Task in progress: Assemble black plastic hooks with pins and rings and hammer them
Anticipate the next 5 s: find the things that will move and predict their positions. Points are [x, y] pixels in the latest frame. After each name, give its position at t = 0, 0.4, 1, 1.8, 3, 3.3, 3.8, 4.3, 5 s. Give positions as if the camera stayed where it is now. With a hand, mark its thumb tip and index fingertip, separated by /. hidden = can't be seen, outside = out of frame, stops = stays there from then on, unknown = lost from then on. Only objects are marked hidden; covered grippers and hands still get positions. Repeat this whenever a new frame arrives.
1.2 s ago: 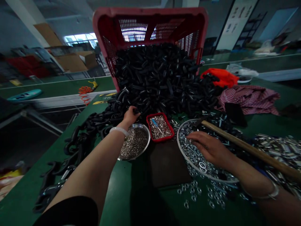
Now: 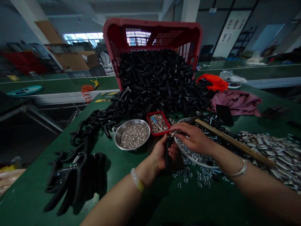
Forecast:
silver metal lever with ring: [174, 134] [174, 143] hidden hidden [170, 143] [168, 141] [164, 138] [160, 137] [158, 143]
black plastic hook half: [168, 149] [167, 159] [172, 159] [178, 156] [171, 157] [169, 156] [166, 150] [164, 148] [163, 153]
black-headed metal pin: hidden hidden hidden hidden hidden [176, 139] [169, 149] [171, 148] [169, 147]
left hand: [168, 134]/[172, 143] [170, 138]/[174, 153] [170, 141]/[174, 150] [176, 138]/[186, 144] [173, 140]/[177, 145] [168, 139]/[176, 145] [160, 140]/[170, 149] [168, 147]/[168, 146] [166, 142]/[164, 147]
right hand: [177, 135]/[169, 132] [175, 141]/[171, 141] [186, 141]/[185, 142] [189, 139]/[189, 140] unknown

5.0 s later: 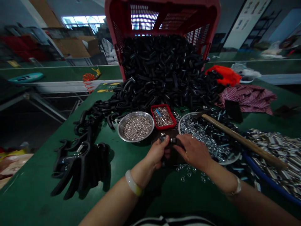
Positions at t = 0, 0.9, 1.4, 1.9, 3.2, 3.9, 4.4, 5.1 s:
wooden-handled hammer: [240, 138] [240, 138] [240, 138] hidden [224, 139] [224, 141] [217, 141] [206, 150]
silver metal lever with ring: [163, 136] [173, 137] [178, 142] stops
black plastic hook half: [167, 147] [171, 146] [169, 139] [169, 143] stops
left hand: [172, 136]/[168, 141] [179, 158]/[174, 146] [171, 140]/[166, 129] [161, 119]/[159, 118] [169, 135]/[172, 129] [173, 134]/[176, 129] [173, 149]/[167, 137] [173, 149]/[165, 136]
right hand: [174, 142]/[177, 145] [178, 143]/[173, 139] [192, 133]/[192, 129] unknown

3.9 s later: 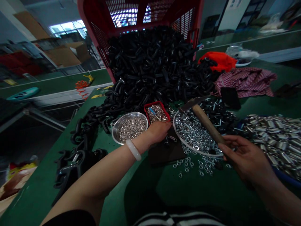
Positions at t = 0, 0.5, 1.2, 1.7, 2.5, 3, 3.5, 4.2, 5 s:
wooden-handled hammer: [215, 134] [206, 135] [197, 145] [231, 126] stops
silver metal lever with ring: [173, 139] [173, 139] [173, 139] [174, 129] [175, 121] [172, 115] [171, 123] [167, 129] [164, 137]
black plastic hook half: [165, 142] [163, 141] [163, 140] [167, 130] [170, 135] [164, 130] [167, 135] [165, 138] [164, 148]
black plastic hook half: hidden hidden hidden hidden [111, 122] [154, 120] [153, 128] [157, 135] [159, 142]
left hand: [167, 131]/[170, 126] [168, 147]/[161, 134] [168, 146]/[160, 135] [179, 141]/[164, 125] [112, 113]/[111, 113] [151, 118]/[160, 118] [156, 115]/[156, 117] [156, 122]/[158, 130] [159, 129]/[162, 137]
right hand: [217, 146]/[220, 138] [212, 156]/[208, 134] [208, 157]/[200, 140] [190, 124]/[188, 123] [171, 120]/[171, 123] [163, 117]/[164, 118] [163, 126]/[165, 125] [160, 134]/[161, 133] [159, 140]/[160, 143]

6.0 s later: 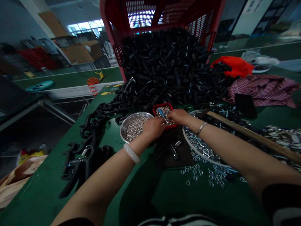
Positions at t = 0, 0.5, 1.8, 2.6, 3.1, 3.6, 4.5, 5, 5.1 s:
wooden-handled hammer: [252, 136] [252, 136] [252, 136] [252, 136] [261, 141] [244, 133] [208, 157] [250, 140] [260, 148]
left hand: [168, 127]/[164, 123] [164, 121]/[162, 120] [168, 137]/[168, 138] [174, 142]/[173, 139] [180, 163]/[168, 135] [178, 163]/[169, 138] [178, 163]/[169, 137] [176, 161]/[170, 143] [176, 158]/[170, 142]
right hand: [170, 121]/[169, 121] [173, 115]/[172, 115] [186, 141]/[181, 141] [187, 145]/[181, 139] [220, 133]/[218, 123] [235, 134]/[236, 130] [218, 169]/[204, 152] [237, 138]/[233, 130] [212, 141]/[205, 130]

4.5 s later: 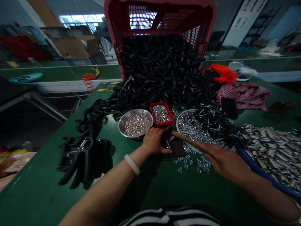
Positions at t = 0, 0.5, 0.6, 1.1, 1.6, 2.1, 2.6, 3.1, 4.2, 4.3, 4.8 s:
wooden-handled hammer: [197, 146] [231, 133] [235, 138] stops
blue-handled awl: [159, 112] [159, 112] [159, 112] [159, 112] [158, 110] [167, 101] [173, 127] [176, 127] [173, 125] [170, 126] [166, 109]
silver metal lever with ring: [172, 138] [172, 138] [172, 136] [168, 133] stops
black-headed metal pin: [168, 144] [168, 144] [168, 142] [162, 134] stops
left hand: [171, 152]/[164, 131] [170, 151]/[165, 136] [171, 148]/[165, 135] [159, 128]/[156, 134] [158, 137]/[158, 129] [160, 136]/[157, 126] [160, 135]/[156, 127] stops
right hand: [205, 155]/[194, 141] [221, 131]/[218, 125] [201, 134]/[196, 125] [171, 134]/[169, 133] [159, 111]/[160, 110] [166, 103]/[166, 100] [168, 129]/[170, 128] [169, 128]/[173, 126] [166, 126]/[171, 125] [164, 130]/[168, 128] [165, 112]/[167, 110]

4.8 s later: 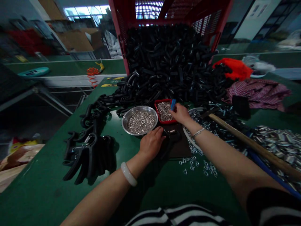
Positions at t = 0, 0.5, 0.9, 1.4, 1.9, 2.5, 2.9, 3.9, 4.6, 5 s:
blue-handled awl: [172, 107] [166, 109] stops
black plastic hook half: [164, 134] [158, 138] [158, 138] [158, 138] hidden hidden hidden hidden hidden hidden
left hand: [163, 135]/[162, 127] [143, 126]/[141, 125] [142, 123]/[142, 121] [146, 121]/[146, 118] [165, 133]/[167, 131] [166, 133]/[167, 131] [168, 128]/[168, 125] [157, 128]/[155, 126] [165, 131]/[169, 126] [167, 132]/[170, 127]
right hand: [171, 111]/[173, 109] [146, 121]/[146, 121] [148, 120]/[147, 120] [175, 126]/[174, 126] [178, 128]/[176, 129] [179, 131]/[176, 130] [174, 129]/[171, 127] [170, 135]/[168, 135] [174, 142]/[168, 136] [175, 144]/[170, 136]

